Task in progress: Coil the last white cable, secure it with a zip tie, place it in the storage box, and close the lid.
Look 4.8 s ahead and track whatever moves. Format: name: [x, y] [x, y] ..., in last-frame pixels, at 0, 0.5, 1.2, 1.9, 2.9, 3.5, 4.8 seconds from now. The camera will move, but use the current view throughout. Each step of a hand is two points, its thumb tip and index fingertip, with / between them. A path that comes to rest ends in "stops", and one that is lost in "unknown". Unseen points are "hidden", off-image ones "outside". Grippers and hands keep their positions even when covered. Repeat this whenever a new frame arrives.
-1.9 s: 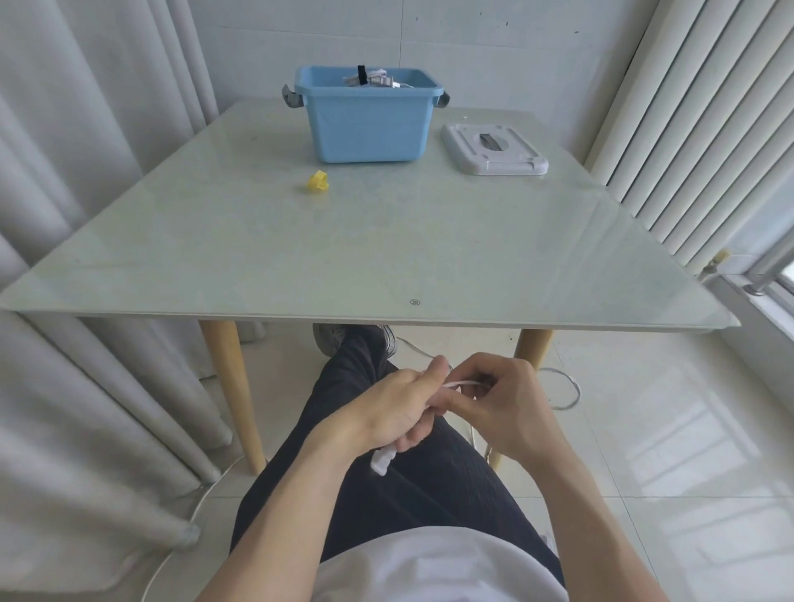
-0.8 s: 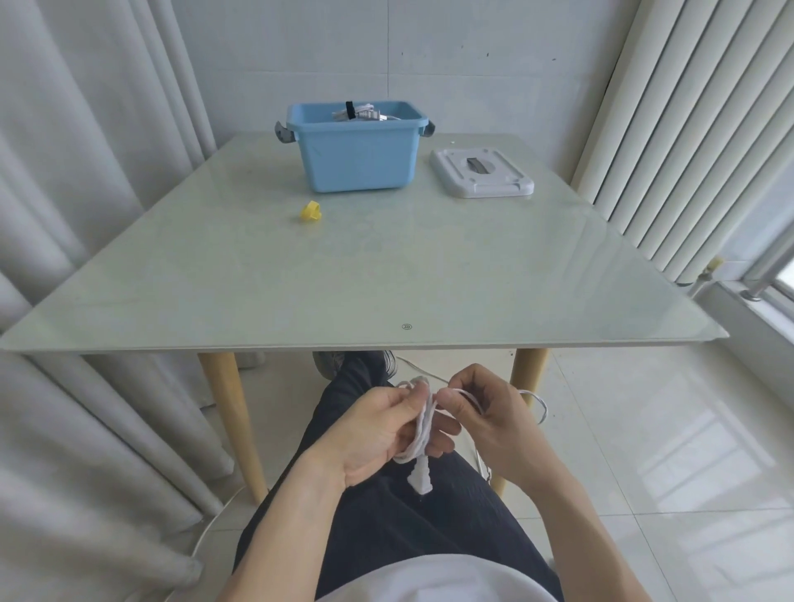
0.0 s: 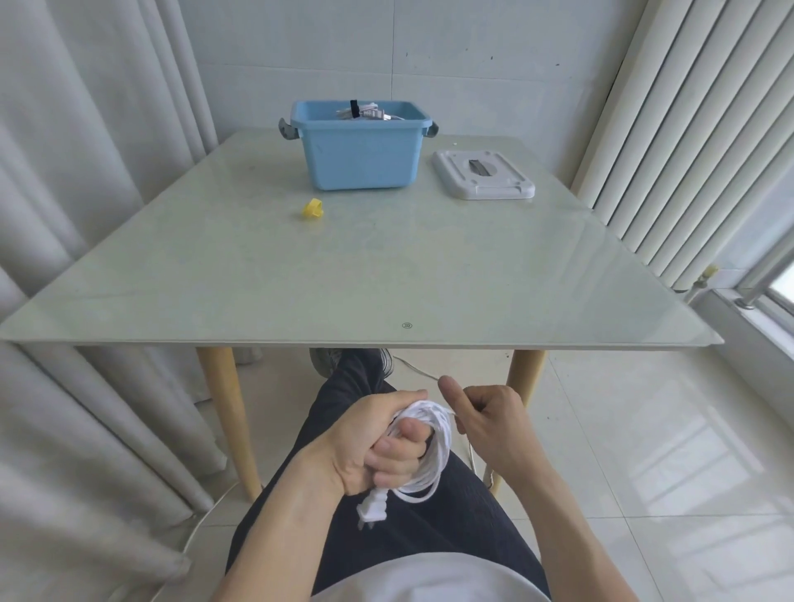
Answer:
white power cable: [429, 447] [401, 406] [352, 399] [357, 400] [393, 420] [385, 407] [353, 403]
left hand: [427, 395]/[402, 431] [364, 372]/[362, 397] [307, 382]/[319, 397] [343, 363]/[356, 377] [427, 432]/[376, 448] [416, 408]/[391, 444] [327, 376]/[332, 379]
right hand: [443, 377]/[477, 432] [434, 425]/[435, 438] [458, 416]/[445, 426] [422, 451]/[434, 489] [444, 434]/[460, 445] [486, 368]/[501, 417] [438, 467]/[449, 500]

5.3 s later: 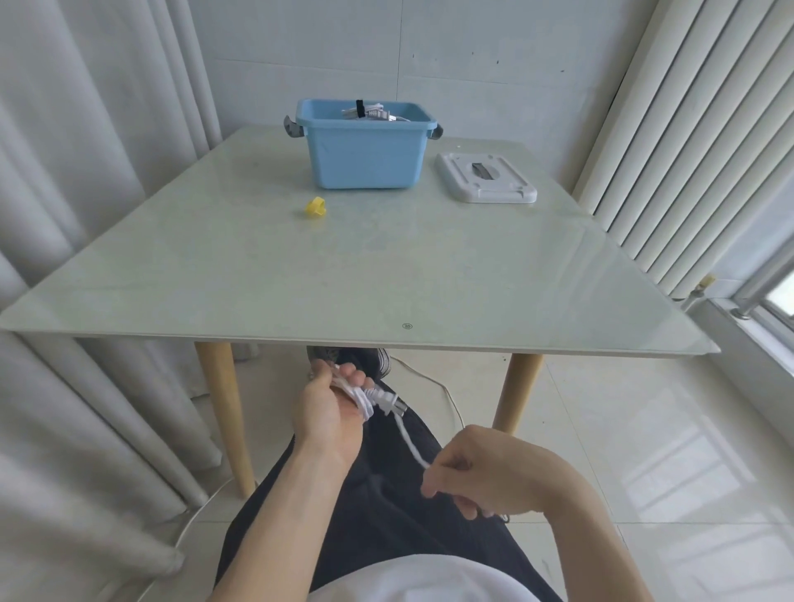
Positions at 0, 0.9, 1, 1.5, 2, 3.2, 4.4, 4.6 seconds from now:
white power cable: [355, 395] [395, 418] [412, 432] [421, 452] [417, 425] [414, 440] [419, 423] [419, 423]
left hand: [323, 359]/[339, 366] [399, 381]/[400, 398] [425, 401]/[427, 429] [446, 414]/[425, 457] [401, 369]/[376, 415] [434, 378]/[433, 452] [430, 382]/[431, 436] [420, 376]/[393, 420]
right hand: [429, 471]/[430, 496] [426, 421]/[436, 443] [424, 419]/[435, 444] [418, 413]/[432, 411] [434, 390]/[419, 389] [418, 427]/[450, 419] [444, 386]/[448, 398] [446, 387]/[457, 412]

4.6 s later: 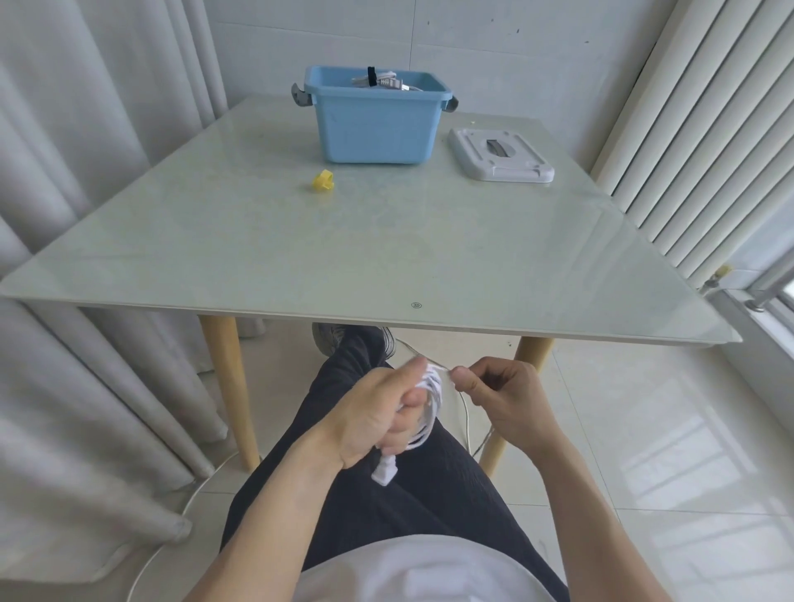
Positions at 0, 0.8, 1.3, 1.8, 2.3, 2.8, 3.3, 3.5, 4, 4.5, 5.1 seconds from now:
white power cable: [426, 403] [376, 378] [432, 409] [409, 396] [363, 379] [412, 420] [427, 403] [432, 392] [421, 246] [384, 194] [296, 122]
left hand: [428, 356]/[400, 399] [351, 327]/[382, 365] [433, 353]/[445, 428] [384, 347]/[387, 379] [340, 343]/[359, 351] [440, 372]/[433, 414] [428, 354]/[407, 406] [428, 349]/[399, 396] [400, 197]/[413, 239] [368, 149]/[386, 165] [269, 84]/[272, 103]
right hand: [454, 368]/[464, 393] [426, 430]/[432, 457] [441, 383]/[478, 385] [448, 374]/[448, 393] [421, 433]/[421, 427] [407, 435]/[448, 405] [455, 363]/[447, 376] [464, 354]/[431, 354] [442, 211]/[418, 211] [393, 150]/[395, 177] [325, 186]/[319, 179]

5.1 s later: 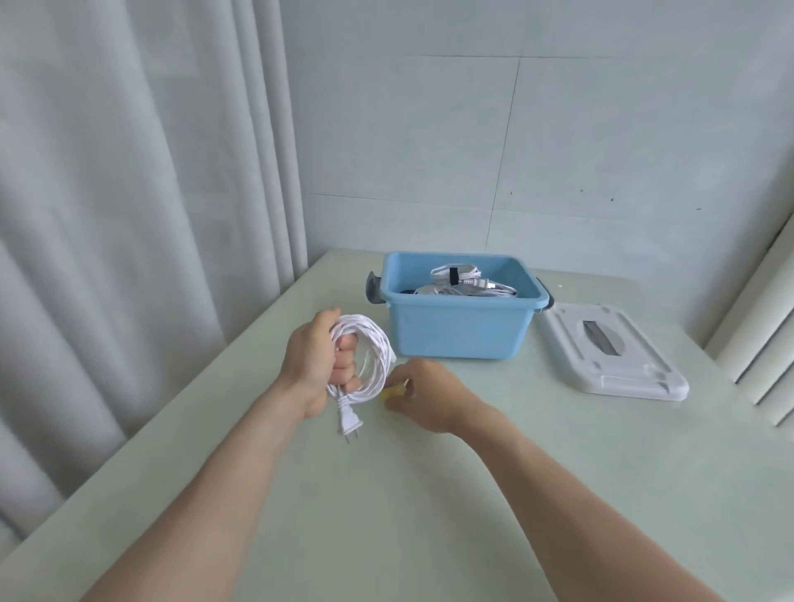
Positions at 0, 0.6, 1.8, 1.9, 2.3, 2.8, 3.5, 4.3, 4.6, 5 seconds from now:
white power cable: [363, 357] [472, 357] [495, 326] [491, 324] [494, 325] [493, 335] [487, 325] [502, 348] [498, 349] [492, 342]
yellow cable tie: [393, 392] [511, 328] [532, 307] [527, 309] [523, 310] [526, 345] [523, 307] [541, 329] [537, 330] [515, 329]
left hand: [340, 313]/[339, 345] [488, 303]/[478, 329] [526, 307]/[514, 323] [524, 314]/[510, 327] [521, 320]/[506, 327] [521, 324]/[502, 333] [505, 310]/[493, 313] [518, 336]/[523, 343] [515, 333]/[518, 342] [511, 331]/[508, 341]
right hand: [389, 403]/[383, 389] [498, 337]/[502, 334] [521, 330]/[512, 325] [524, 330]/[514, 329] [539, 289]/[532, 315] [543, 362]/[531, 356] [509, 316]/[528, 332] [517, 344]/[518, 350] [523, 349]/[514, 347] [509, 348]/[507, 343]

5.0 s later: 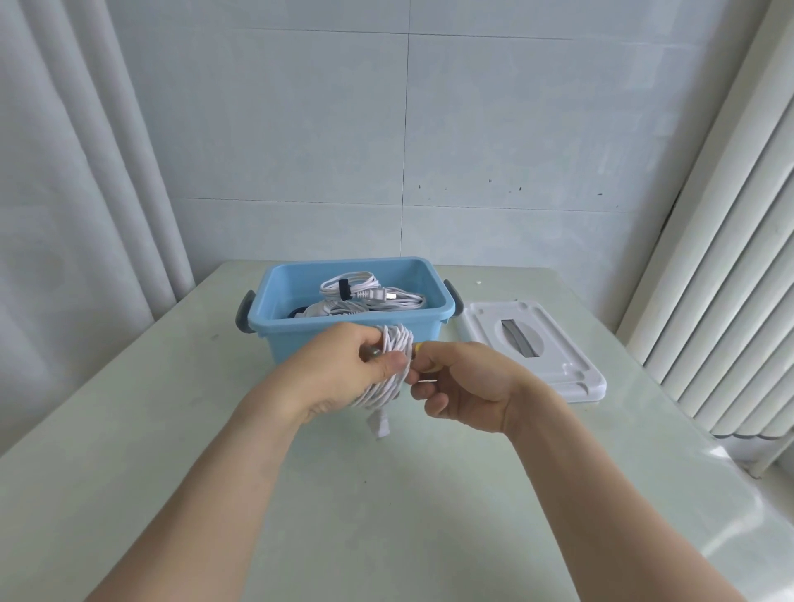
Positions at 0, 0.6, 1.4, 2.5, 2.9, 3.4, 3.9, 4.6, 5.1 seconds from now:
white power cable: [388, 369] [392, 371] [406, 352] [399, 406] [402, 391] [422, 379] [450, 397] [448, 367] [460, 373]
yellow cable tie: [414, 349] [425, 337] [434, 320] [409, 344] [412, 310] [425, 318] [435, 337] [441, 332] [451, 353]
left hand: [409, 354]/[408, 365] [419, 352]/[388, 353] [431, 362]/[424, 353] [410, 381]/[398, 402] [408, 359]/[405, 366] [417, 356]/[405, 344] [439, 372]/[432, 360] [421, 363]/[433, 347] [423, 366]/[439, 353]
right hand: [411, 372]/[406, 368] [417, 363]/[409, 358] [413, 326]/[399, 340] [396, 345]/[396, 356] [401, 318]/[414, 327] [418, 319]/[434, 337] [428, 338]/[422, 336] [431, 317]/[426, 326] [440, 341]/[447, 348]

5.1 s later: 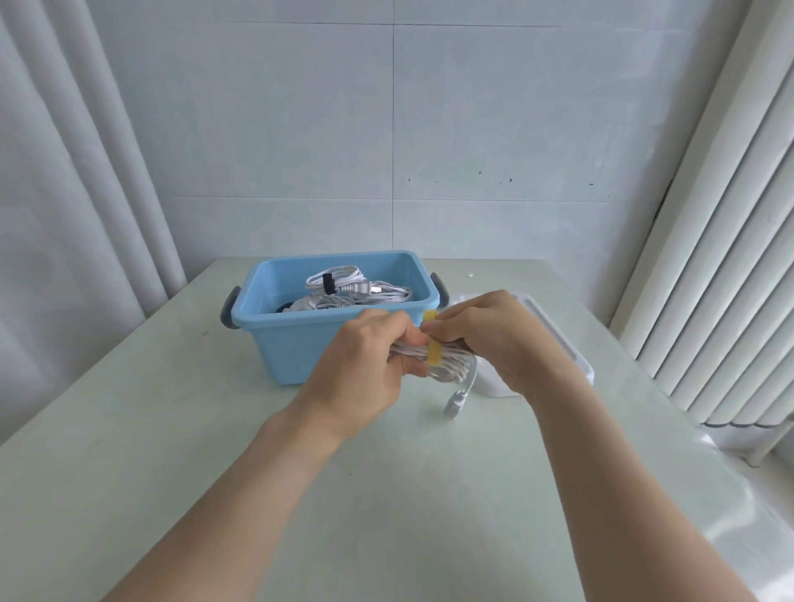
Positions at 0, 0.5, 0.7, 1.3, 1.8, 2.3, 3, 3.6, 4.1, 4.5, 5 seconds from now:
white power cable: [442, 364] [445, 356] [427, 355] [388, 360] [373, 344] [392, 385] [391, 369] [390, 368] [386, 327] [349, 263] [279, 270]
yellow cable tie: [433, 344] [439, 345] [425, 339] [386, 333] [366, 306] [389, 342] [390, 362] [396, 333] [398, 301] [365, 242] [296, 278]
left hand: [405, 358]/[420, 344] [418, 342]/[435, 317] [400, 340]/[419, 324] [389, 335]/[377, 332] [361, 312]/[356, 318] [393, 342]/[382, 342] [385, 371]/[385, 351] [401, 314]/[393, 325] [394, 310]/[381, 306] [297, 252]/[294, 244] [246, 291]/[238, 251]
right hand: [421, 333]/[430, 340] [423, 325]/[434, 329] [415, 303]/[428, 312] [387, 379]/[393, 361] [367, 322]/[368, 324] [382, 317]/[386, 332] [384, 355]/[384, 361] [402, 309]/[386, 353] [390, 286]/[372, 310] [366, 223]/[354, 270] [301, 288]/[296, 278]

